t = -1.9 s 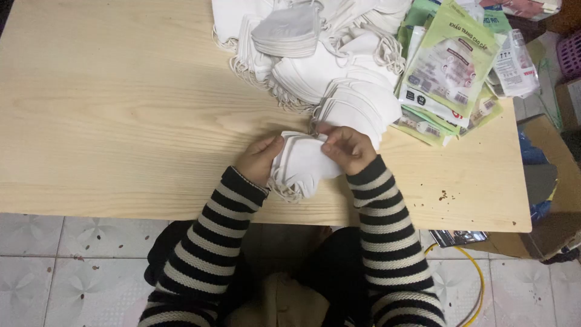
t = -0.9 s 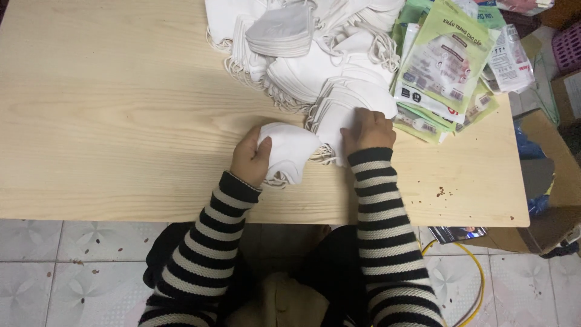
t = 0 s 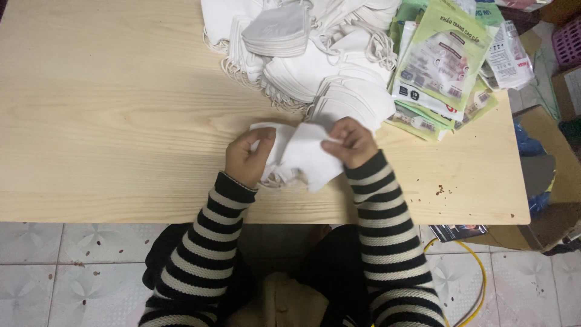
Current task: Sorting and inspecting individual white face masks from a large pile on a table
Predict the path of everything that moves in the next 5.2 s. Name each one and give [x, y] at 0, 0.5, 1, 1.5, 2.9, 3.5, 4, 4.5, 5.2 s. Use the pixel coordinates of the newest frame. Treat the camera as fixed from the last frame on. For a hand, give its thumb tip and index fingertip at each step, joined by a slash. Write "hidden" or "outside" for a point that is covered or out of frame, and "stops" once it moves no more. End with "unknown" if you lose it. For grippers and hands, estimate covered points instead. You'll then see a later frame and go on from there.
stack of white face masks: [275, 153] [291, 158] [291, 158] [289, 157] [291, 165] [291, 153] [291, 149] [296, 162] [295, 161]
white face mask: hidden [332, 126] [334, 128] [337, 129] [299, 163] hidden hidden hidden hidden
white face mask: hidden hidden hidden hidden [345, 117] [334, 118] [343, 127] [302, 161] hidden
white face mask: hidden hidden hidden hidden hidden hidden hidden [352, 120] [341, 124]
left hand: [271, 137]/[273, 132] [272, 136]/[278, 136] [270, 135]/[277, 136] [269, 135]/[275, 134] [283, 140]/[286, 139] [274, 133]/[275, 130] [270, 132]/[282, 122] [279, 138]/[286, 136] [278, 138]/[281, 138]
right hand: [317, 143]/[328, 131] [340, 120]/[348, 111] [352, 124]/[360, 117] [359, 121]/[364, 119] [305, 143]/[307, 135] [351, 121]/[362, 107] [360, 111]/[365, 109] [313, 134]/[315, 127] [352, 122]/[349, 117]

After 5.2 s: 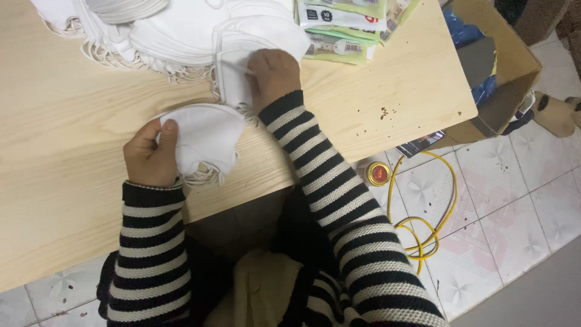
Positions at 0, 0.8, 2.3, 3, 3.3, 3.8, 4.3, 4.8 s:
white face mask: [238, 80] [210, 135] hidden hidden hidden hidden hidden hidden
white face mask: hidden hidden [219, 130] [204, 143] [204, 146] hidden hidden hidden
white face mask: hidden hidden [213, 71] [213, 71] [213, 71] [213, 71] [220, 79] [196, 135]
left hand: [171, 123]/[177, 121] [173, 123]/[186, 123] [161, 116]/[177, 112] [166, 119]/[191, 131] [168, 119]/[190, 134] [176, 121]/[189, 123] [172, 121]/[184, 115] [162, 117]/[180, 114]
right hand: [256, 72]/[251, 68] [200, 121]/[205, 108] [224, 103]/[226, 98] [198, 118]/[200, 112] [203, 120]/[205, 115] [225, 79]/[234, 64] [257, 54]/[259, 57] [217, 108]/[221, 102]

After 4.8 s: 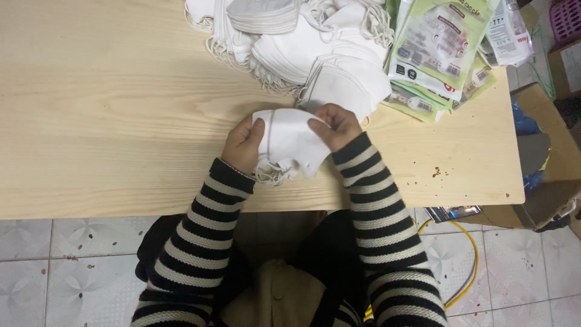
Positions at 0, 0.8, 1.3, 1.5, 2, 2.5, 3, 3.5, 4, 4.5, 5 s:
stack of white face masks: [276, 145] [286, 144] [285, 143] [283, 143] [275, 144] [282, 145] [280, 145] [273, 147] [285, 146] [287, 137] [288, 139]
white face mask: [334, 90] [329, 98] [329, 97] [334, 99] [285, 135] hidden hidden hidden hidden hidden hidden
white face mask: hidden hidden hidden hidden [325, 89] [325, 89] [327, 100] [299, 140] hidden hidden hidden
right hand: [306, 122]/[310, 118] [341, 107]/[357, 86] [342, 105]/[352, 93] [351, 100]/[356, 97] [295, 139]/[300, 114] [319, 99]/[328, 90] [351, 94]/[356, 88] [311, 122]/[315, 115] [322, 101]/[327, 97] [339, 82]/[350, 62] [352, 88]/[350, 69]

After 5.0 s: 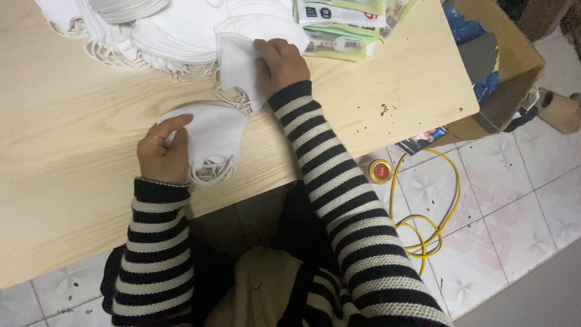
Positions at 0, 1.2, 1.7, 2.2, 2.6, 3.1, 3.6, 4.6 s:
stack of white face masks: [212, 139] [217, 148] [214, 145] [205, 148] [206, 148] [209, 145] [202, 148] [203, 150]
white face mask: hidden [239, 76] [246, 75] [244, 79] [247, 79] [241, 81] [245, 126] [209, 141]
left hand: [180, 131]/[190, 119] [185, 125]/[192, 124] [191, 130]/[193, 127] [180, 127]/[185, 118] [178, 129]/[184, 120] [174, 127]/[184, 122] [169, 122]/[179, 115] [164, 122]/[182, 129]
right hand: [268, 63]/[257, 43] [250, 72]/[254, 56] [260, 80]/[267, 43] [265, 74]/[270, 61] [265, 74]/[270, 60] [261, 60]/[267, 59] [243, 96]/[242, 87] [209, 110]/[215, 104]

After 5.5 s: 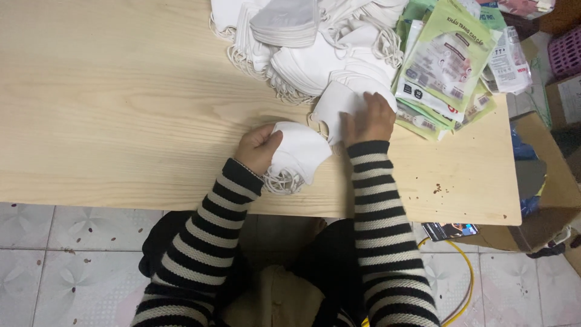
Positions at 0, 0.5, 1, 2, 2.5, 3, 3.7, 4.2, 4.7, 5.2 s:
white face mask: [337, 109] [345, 114] [306, 150] hidden hidden hidden hidden hidden hidden hidden
white face mask: hidden hidden [354, 108] [342, 123] [317, 147] hidden hidden hidden hidden hidden
small bunch of white face masks: hidden hidden hidden hidden [360, 102] [360, 102] [365, 109] [337, 135] [326, 130] [312, 142]
left hand: [281, 129]/[288, 126] [279, 130]/[286, 129] [284, 131]/[289, 130] [283, 137]/[286, 130] [277, 132]/[279, 116] [281, 143]/[277, 117] [284, 146]/[292, 134] [285, 129]/[286, 126] [269, 118]/[282, 134] [277, 117]/[291, 129]
right hand: [348, 112]/[365, 91] [370, 104]/[375, 102] [328, 121]/[327, 120] [355, 118]/[364, 111] [325, 133]/[330, 129] [358, 108]/[366, 101] [384, 102]/[393, 97] [356, 115]/[365, 108] [350, 113]/[354, 107] [334, 123]/[338, 119]

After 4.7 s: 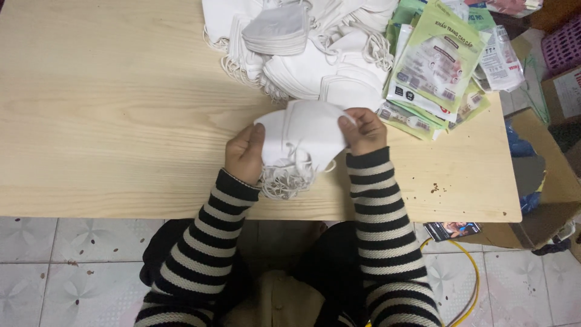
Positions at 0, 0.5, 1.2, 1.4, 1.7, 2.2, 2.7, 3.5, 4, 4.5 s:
stack of white face masks: [281, 154] [290, 158] [283, 159] [293, 155] [300, 152] [301, 160] [280, 151] [299, 160] stops
small bunch of white face masks: [315, 134] [301, 146] [310, 140] [297, 148] hidden hidden hidden hidden hidden hidden
white face mask: hidden hidden hidden [346, 101] [346, 101] [350, 109] [316, 122] hidden hidden hidden
white face mask: hidden hidden hidden hidden hidden hidden [353, 76] [353, 76] [358, 103] [362, 104]
left hand: [260, 124]/[274, 139] [267, 123]/[282, 134] [265, 128]/[277, 124] [276, 131]/[282, 126] [274, 129]/[281, 125] [282, 138]/[288, 128] [262, 124]/[266, 117] [283, 146]/[282, 123] [285, 152]/[294, 143] [288, 149]/[294, 142]
right hand: [341, 116]/[345, 111] [326, 127]/[330, 123] [331, 119]/[333, 113] [315, 128]/[317, 126] [357, 111]/[360, 101] [357, 118]/[378, 94] [326, 107]/[327, 106] [346, 112]/[380, 83] [349, 113]/[383, 85] [375, 99]/[381, 97]

